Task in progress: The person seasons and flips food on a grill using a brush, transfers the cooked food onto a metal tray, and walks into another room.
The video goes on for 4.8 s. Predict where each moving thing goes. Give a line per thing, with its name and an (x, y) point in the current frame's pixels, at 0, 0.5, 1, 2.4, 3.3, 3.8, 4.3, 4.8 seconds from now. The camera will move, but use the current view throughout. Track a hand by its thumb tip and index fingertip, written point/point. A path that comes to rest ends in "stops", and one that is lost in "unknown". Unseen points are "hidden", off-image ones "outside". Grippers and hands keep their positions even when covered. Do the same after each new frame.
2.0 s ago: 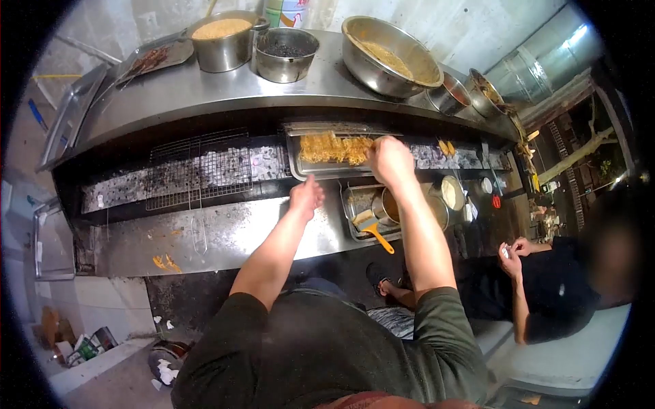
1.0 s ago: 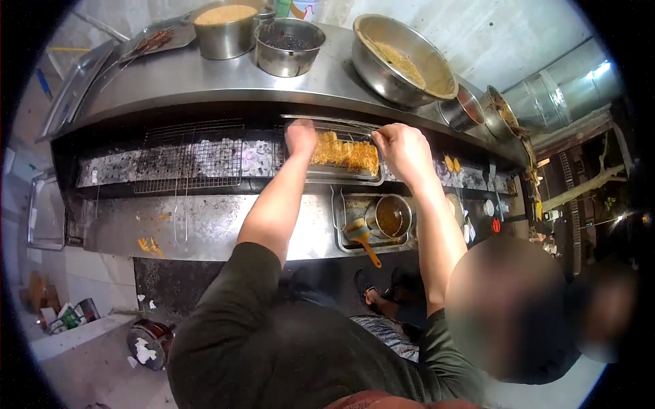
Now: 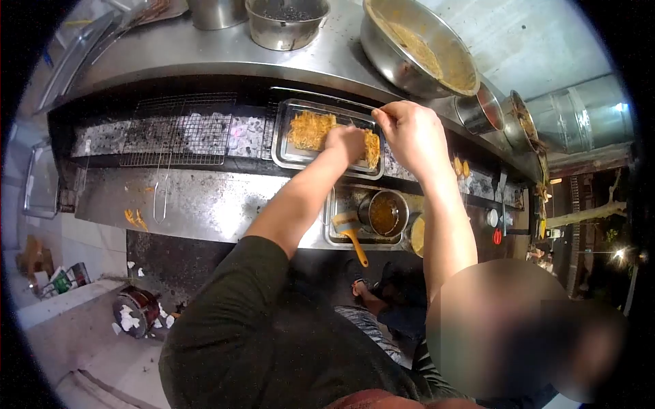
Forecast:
small rectangular metal tray: (327, 139) (331, 140) (311, 157) (350, 181) hidden hidden hidden hidden
grilled orange enoki mushrooms: (332, 138) (329, 137) (308, 156) (357, 185) hidden hidden hidden hidden
wire grill rack with handle: (322, 97) (319, 107) (311, 114) (216, 119) (229, 124) stops
left hand: (355, 145)/(355, 139) (285, 156)/(272, 163) (264, 170)/(270, 174) (260, 178)/(270, 180) (224, 235)/(225, 234) (253, 255)/(247, 255) (264, 276)/(254, 277) (258, 298)/(253, 303)
right hand: (378, 114)/(387, 114) (364, 137)/(373, 142) (366, 165)/(373, 164) (199, 180)/(201, 181) (395, 251)/(406, 250) (451, 205)/(453, 202) (449, 203)/(442, 200) (472, 203)/(475, 200)

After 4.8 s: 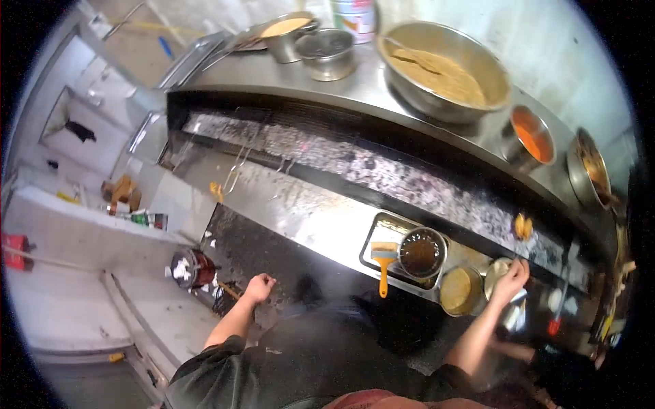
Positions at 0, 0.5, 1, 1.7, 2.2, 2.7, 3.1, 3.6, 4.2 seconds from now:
wire grill rack with handle: (299, 141) (306, 137) (268, 132) (252, 132) (201, 121) stops
wire grill rack with handle: (254, 131) (254, 131) (251, 133) (237, 131) (192, 122) stops
thin metal skewer: hidden (187, 143) (187, 143) (199, 125) (166, 120) (163, 111) (178, 82) hidden hidden
left hand: (275, 282)/(271, 285) (220, 295)/(221, 301) (186, 245)/(187, 250) (195, 145)/(197, 149) (157, 154)/(159, 158) (154, 141)/(156, 144) (180, 95)/(181, 97) (192, 79)/(203, 85) (151, 162)/(155, 166)
right hand: (516, 262)/(521, 260) (279, 172)/(277, 179) (249, 172)/(249, 175) (226, 167)/(224, 170) (181, 149)/(179, 154) (186, 162)/(191, 165) (215, 204)/(215, 207) (225, 203)/(227, 206) (164, 144)/(171, 133)

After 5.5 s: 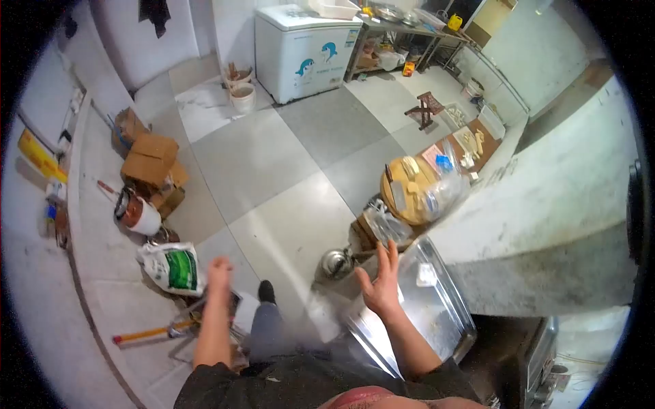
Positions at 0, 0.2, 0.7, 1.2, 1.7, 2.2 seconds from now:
left hand: (225, 260)/(226, 259) (279, 194)/(288, 202) (287, 90)/(283, 93) (217, 147)/(212, 150) (337, 26)/(335, 30) (368, 37)/(365, 38)
right hand: (361, 270)/(381, 243) (299, 170)/(323, 141) (347, 211)/(351, 221) (368, 160)/(371, 167) (396, 100)/(400, 107) (428, 78)/(430, 83)

